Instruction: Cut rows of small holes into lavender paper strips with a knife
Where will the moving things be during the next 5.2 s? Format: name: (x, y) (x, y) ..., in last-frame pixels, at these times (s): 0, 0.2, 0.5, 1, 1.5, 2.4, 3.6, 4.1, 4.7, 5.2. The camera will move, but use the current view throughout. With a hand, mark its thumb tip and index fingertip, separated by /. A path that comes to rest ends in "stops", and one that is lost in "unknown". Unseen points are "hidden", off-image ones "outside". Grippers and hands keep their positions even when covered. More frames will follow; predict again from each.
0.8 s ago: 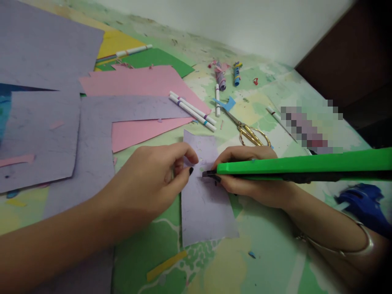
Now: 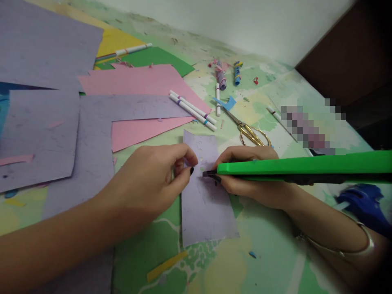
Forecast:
lavender paper strip with small holes: (205, 188) (205, 188) (208, 188) (204, 179) (201, 179) (202, 180) (199, 185) (204, 191) (203, 192) (213, 192)
green utility knife: (295, 168) (296, 169) (299, 168) (301, 166) (299, 172) (303, 167) (305, 162) (305, 160) (305, 162) (308, 157)
left hand: (187, 167)/(196, 169) (187, 168)/(195, 169) (190, 176)/(194, 183) (194, 197)/(201, 162) (182, 194)/(210, 164) (191, 186)/(195, 171) (188, 197)/(205, 171) (193, 214)/(202, 185) (198, 211)/(205, 178) (224, 230)/(207, 195)
right hand: (219, 176)/(215, 177) (218, 176)/(215, 177) (218, 176)/(213, 177) (219, 180)/(217, 182) (220, 178)/(220, 180) (219, 180)/(218, 181) (222, 180)/(222, 178) stops

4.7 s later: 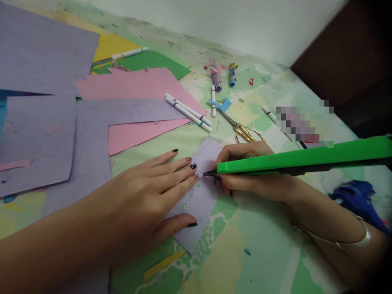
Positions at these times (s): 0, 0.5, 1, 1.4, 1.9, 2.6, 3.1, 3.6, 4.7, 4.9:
lavender paper strip with small holes: (198, 192) (208, 192) (210, 193) (210, 190) (210, 190) (208, 186) (208, 185) (209, 185) (199, 148) (197, 153)
green utility knife: (295, 161) (296, 156) (296, 159) (296, 158) (297, 158) (300, 156) (300, 155) (309, 151) (241, 232) (241, 232)
left hand: (194, 211)/(201, 178) (218, 228)/(202, 195) (201, 205)/(202, 175) (202, 207)/(200, 179) (204, 208)/(201, 180) (217, 208)/(200, 191) (214, 203)/(204, 178) (210, 201)/(206, 180) (198, 161)/(211, 150) (198, 168)/(208, 156)
right hand: (219, 180)/(221, 180) (219, 178)/(219, 179) (221, 179)/(219, 179) (221, 179)/(222, 179) (220, 178)/(222, 178) (218, 177)/(220, 179) (219, 176)/(220, 179) (223, 166)/(227, 169) (214, 182)/(215, 188) (213, 188)/(213, 197)

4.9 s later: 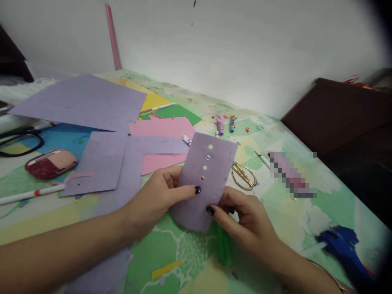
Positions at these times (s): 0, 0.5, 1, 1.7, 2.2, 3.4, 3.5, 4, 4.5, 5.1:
lavender paper strip with small holes: (202, 181) (202, 183) (207, 189) (207, 196) (206, 197) (205, 201) (205, 201) (214, 193) (214, 191) (210, 191)
left hand: (202, 190)/(209, 184) (203, 193)/(207, 182) (205, 187)/(214, 185) (212, 202)/(217, 190) (212, 201)/(213, 195) (212, 205)/(216, 200) (212, 204)/(216, 201) (210, 192)/(216, 188) (194, 165)/(190, 176) (211, 200)/(216, 174)
right hand: (210, 207)/(210, 215) (208, 212)/(205, 218) (216, 196)/(209, 207) (217, 199)/(224, 216) (216, 200)/(215, 214) (216, 202)/(210, 213) (216, 203)/(212, 215) (223, 198)/(219, 211) (223, 197)/(221, 210) (215, 200)/(214, 213)

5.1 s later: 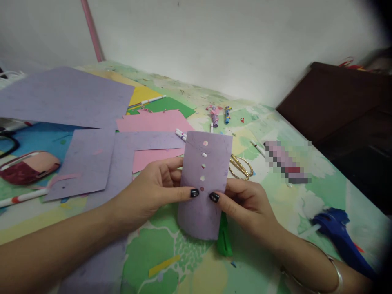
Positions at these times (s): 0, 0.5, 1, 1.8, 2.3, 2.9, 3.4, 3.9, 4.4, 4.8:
lavender paper strip with small holes: (204, 185) (203, 186) (202, 185) (198, 187) (198, 186) (198, 185) (209, 173) (206, 193) (207, 197) (206, 202)
left hand: (205, 194)/(210, 167) (204, 193)/(209, 163) (203, 191)/(205, 166) (206, 192)/(206, 173) (199, 178)/(203, 161) (207, 191)/(205, 167) (195, 174)/(198, 167) (207, 194)/(211, 170) (209, 211)/(221, 193) (209, 219)/(221, 198)
right hand: (210, 193)/(209, 206) (209, 197)/(208, 209) (209, 195)/(210, 210) (207, 198)/(209, 216) (207, 197)/(214, 215) (206, 196)/(216, 214) (215, 188)/(217, 203) (232, 178)/(218, 169) (227, 187)/(219, 170) (224, 194)/(215, 174)

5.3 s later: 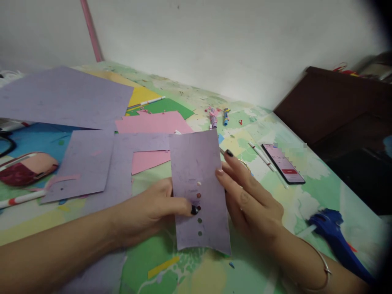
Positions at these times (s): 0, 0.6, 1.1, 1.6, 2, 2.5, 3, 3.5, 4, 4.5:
lavender paper strip with small holes: (199, 191) (191, 169) (180, 150) (185, 224) (186, 218) (186, 212) (188, 205) (229, 255) (245, 266) (241, 257)
left hand: (204, 213)/(217, 199) (195, 179)/(197, 164) (182, 167)/(184, 159) (161, 183)/(180, 189) (151, 217)/(170, 209) (161, 192)/(176, 195) (159, 179)/(180, 176) (177, 226)/(197, 206) (199, 233)/(209, 220) (202, 237)/(208, 225)
right hand: (228, 192)/(217, 174) (226, 169)/(224, 162) (229, 165)/(230, 159) (233, 164)/(230, 158) (234, 165)/(233, 159) (238, 162)/(242, 150) (235, 166)/(230, 160) (213, 208)/(208, 176) (220, 230)/(223, 205) (221, 243)/(227, 217)

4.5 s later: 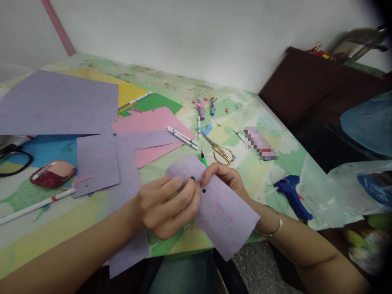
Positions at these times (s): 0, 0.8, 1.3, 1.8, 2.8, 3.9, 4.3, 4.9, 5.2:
lavender paper strip with small holes: (216, 204) (215, 207) (219, 209) (220, 211) (222, 211) (218, 205) (175, 146) (175, 153) (172, 155)
left hand: (194, 198)/(198, 192) (193, 203)/(198, 193) (188, 203)/(197, 193) (190, 208)/(198, 193) (191, 207)/(200, 194) (191, 205)/(198, 194) (184, 163)/(183, 172) (180, 160)/(177, 161) (178, 162)/(173, 161)
right hand: (204, 198)/(208, 185) (202, 197)/(205, 188) (205, 188)/(201, 186) (214, 187)/(198, 192) (201, 193)/(198, 184) (202, 194)/(198, 183) (219, 153)/(219, 139) (222, 155)/(224, 153) (223, 151)/(221, 143)

